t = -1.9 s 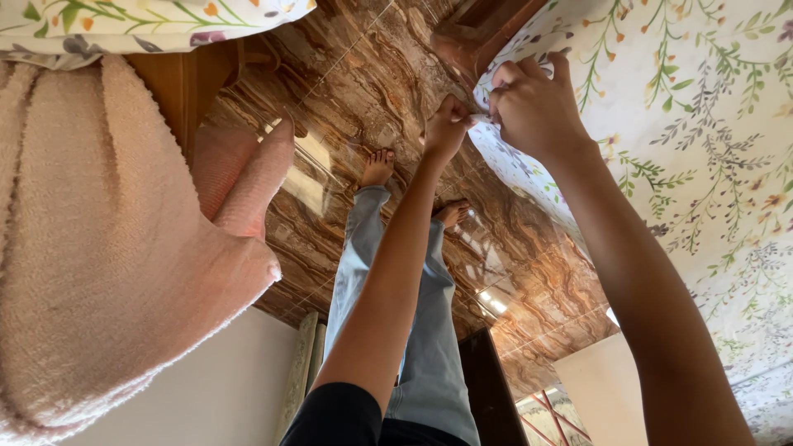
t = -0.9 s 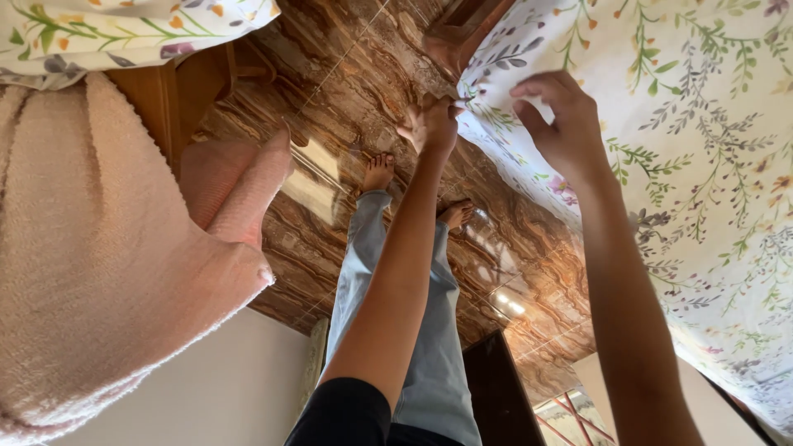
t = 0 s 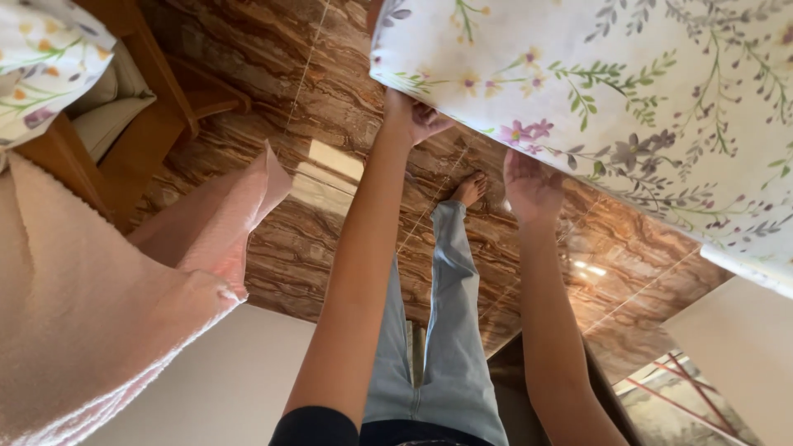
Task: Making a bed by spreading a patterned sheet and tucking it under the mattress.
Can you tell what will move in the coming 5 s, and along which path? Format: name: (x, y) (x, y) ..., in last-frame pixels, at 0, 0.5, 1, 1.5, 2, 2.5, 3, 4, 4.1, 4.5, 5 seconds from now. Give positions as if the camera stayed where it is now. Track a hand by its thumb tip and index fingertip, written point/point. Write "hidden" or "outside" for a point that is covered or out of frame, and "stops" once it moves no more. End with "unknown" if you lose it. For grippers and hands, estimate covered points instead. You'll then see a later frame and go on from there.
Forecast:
white floral bed sheet: (619, 93) (622, 114) (617, 113) (624, 116) (610, 98) (636, 100) (638, 118) outside stops
left hand: (398, 70)/(431, 82) (388, 79)/(415, 61) (384, 76)/(395, 55) (425, 75)/(460, 55) (452, 82)/(500, 64) (421, 56)/(466, 46) (407, 54)/(437, 59) (440, 399)/(430, 347) outside/(413, 429) outside outside
right hand: (562, 167)/(533, 145) (579, 164)/(543, 137) (584, 160)/(557, 128) (593, 160)/(567, 126) (582, 141)/(571, 112) (560, 158)/(553, 131) (591, 201)/(579, 182) outside/(754, 364) outside/(757, 404) outside outside

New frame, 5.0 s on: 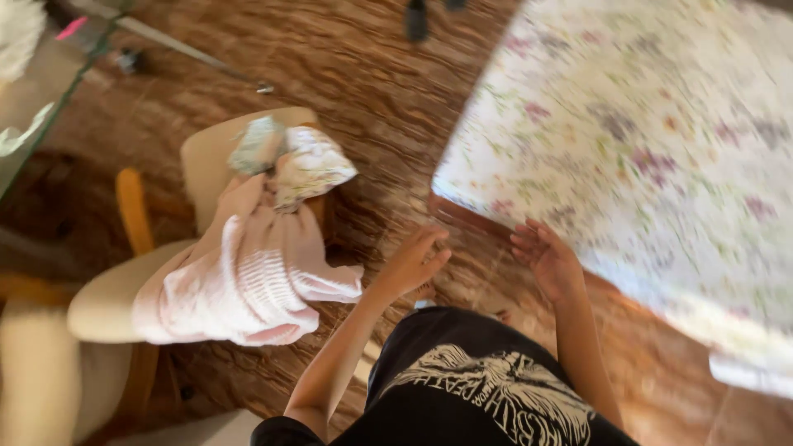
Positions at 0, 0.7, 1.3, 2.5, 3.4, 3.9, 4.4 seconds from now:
white floral bed sheet: (644, 149) (644, 149) (644, 149) (644, 149) outside outside outside
left hand: (448, 255)/(446, 235) (686, 382)/(686, 356) outside outside outside outside outside/(792, 362)
right hand: (547, 233)/(532, 223) outside/(783, 416) outside outside outside outside outside

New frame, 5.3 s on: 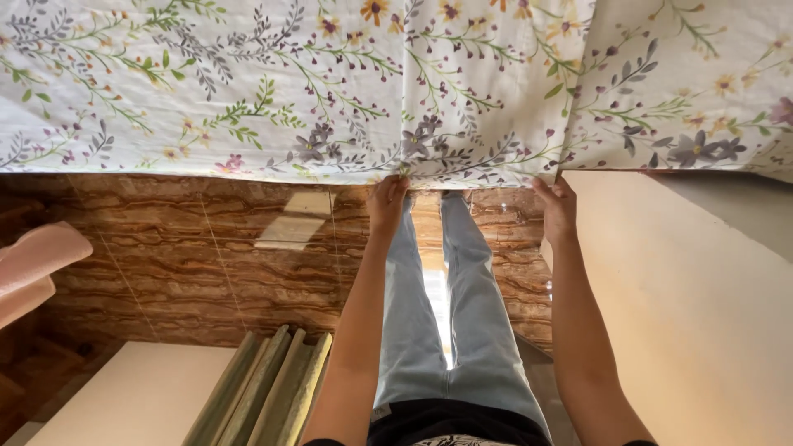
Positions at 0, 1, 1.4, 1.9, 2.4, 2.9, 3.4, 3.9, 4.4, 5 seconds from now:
white floral bed sheet: (396, 87) (411, 102) (419, 100) (414, 97) (410, 98) (406, 94) (404, 77) (404, 86) (411, 92) (404, 97)
left hand: (408, 181)/(406, 181) (403, 166)/(380, 175) (389, 161)/(404, 155) (380, 167)/(402, 144) (380, 163)/(407, 137) (380, 175)/(404, 144) (376, 133)/(399, 107) (358, 143)/(381, 121) (397, 137)/(422, 117) (402, 164)/(414, 144)
right hand: (534, 181)/(537, 173) (508, 161)/(534, 160) (533, 157)/(519, 163) (558, 155)/(529, 148) (554, 172)/(515, 153) (541, 156)/(521, 139) (527, 148)/(509, 131) (506, 146)/(486, 132) (525, 149)/(504, 130) (536, 154)/(513, 136)

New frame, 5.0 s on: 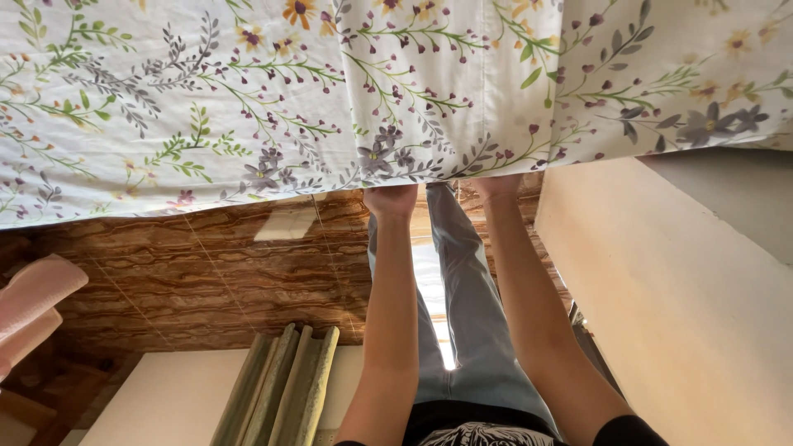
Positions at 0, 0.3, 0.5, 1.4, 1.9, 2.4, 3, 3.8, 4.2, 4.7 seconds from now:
white floral bed sheet: (359, 93) (357, 95) (353, 99) (234, 145) (220, 143) (225, 147) (244, 143) (256, 137) (229, 145) (225, 125)
left hand: (367, 170)/(379, 145) (361, 167)/(378, 147) (354, 179)/(376, 164) (188, 208)/(225, 184) (183, 202)/(218, 182) (239, 200)/(260, 189) (264, 186)/(268, 180) (236, 187)/(259, 175) (158, 220)/(154, 218) (173, 222)/(145, 197)
right hand: (522, 139)/(493, 120) (521, 141)/(493, 120) (513, 142)/(485, 123) (303, 203)/(308, 173) (333, 180)/(336, 179) (310, 193)/(312, 170) (317, 195)/(314, 168) (328, 180)/(327, 171) (251, 235)/(242, 217) (204, 221)/(203, 192)

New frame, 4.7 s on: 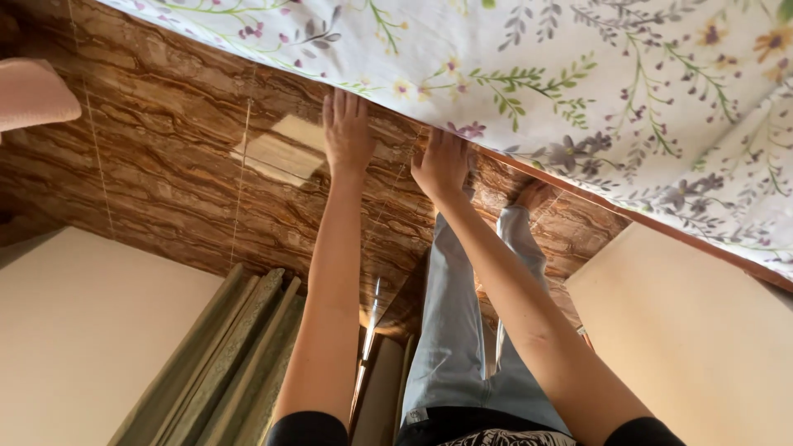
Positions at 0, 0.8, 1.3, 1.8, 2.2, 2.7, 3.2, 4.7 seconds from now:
white floral bed sheet: (545, 77) (554, 33) (406, 5) outside outside (356, 10) (413, 24) outside
left hand: (360, 128)/(357, 87) (352, 117)/(354, 85) (248, 83)/(235, 31) (242, 55)/(239, 25) (256, 69)/(254, 34) (319, 97)/(318, 65) (425, 145)/(429, 117) (697, 240)/(757, 225)
right hand: (418, 150)/(440, 121) (403, 181)/(403, 156) (302, 107)/(300, 59) (276, 94)/(307, 47) (339, 111)/(335, 70) (344, 127)/(365, 84) (498, 179)/(522, 150) (776, 252)/(726, 228)

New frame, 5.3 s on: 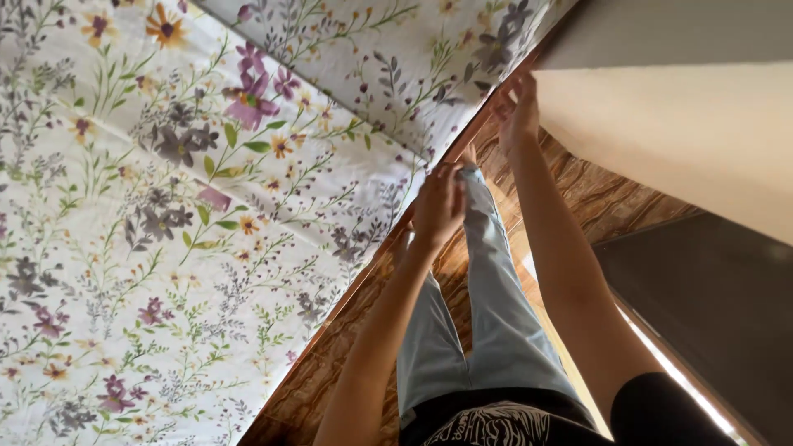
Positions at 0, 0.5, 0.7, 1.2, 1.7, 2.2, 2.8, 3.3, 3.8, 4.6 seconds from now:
white floral bed sheet: (211, 180) (265, 115) (281, 94) (273, 92) (258, 141) (284, 170) (280, 164) (276, 161) (267, 166) (253, 109)
left hand: (461, 183)/(455, 162) (454, 120)/(461, 102) (444, 119)/(454, 93) (442, 120)/(452, 104) (487, 139)/(490, 140) (469, 92)/(459, 61) (469, 88)/(461, 56) (473, 86)/(462, 54) (477, 126)/(476, 93) (502, 129)/(480, 105)
right hand: (527, 70)/(522, 71) outside outside outside (495, 72)/(507, 70) (483, 87)/(497, 66) (525, 54)/(493, 55) (523, 56)/(495, 61) (525, 49)/(500, 57) outside

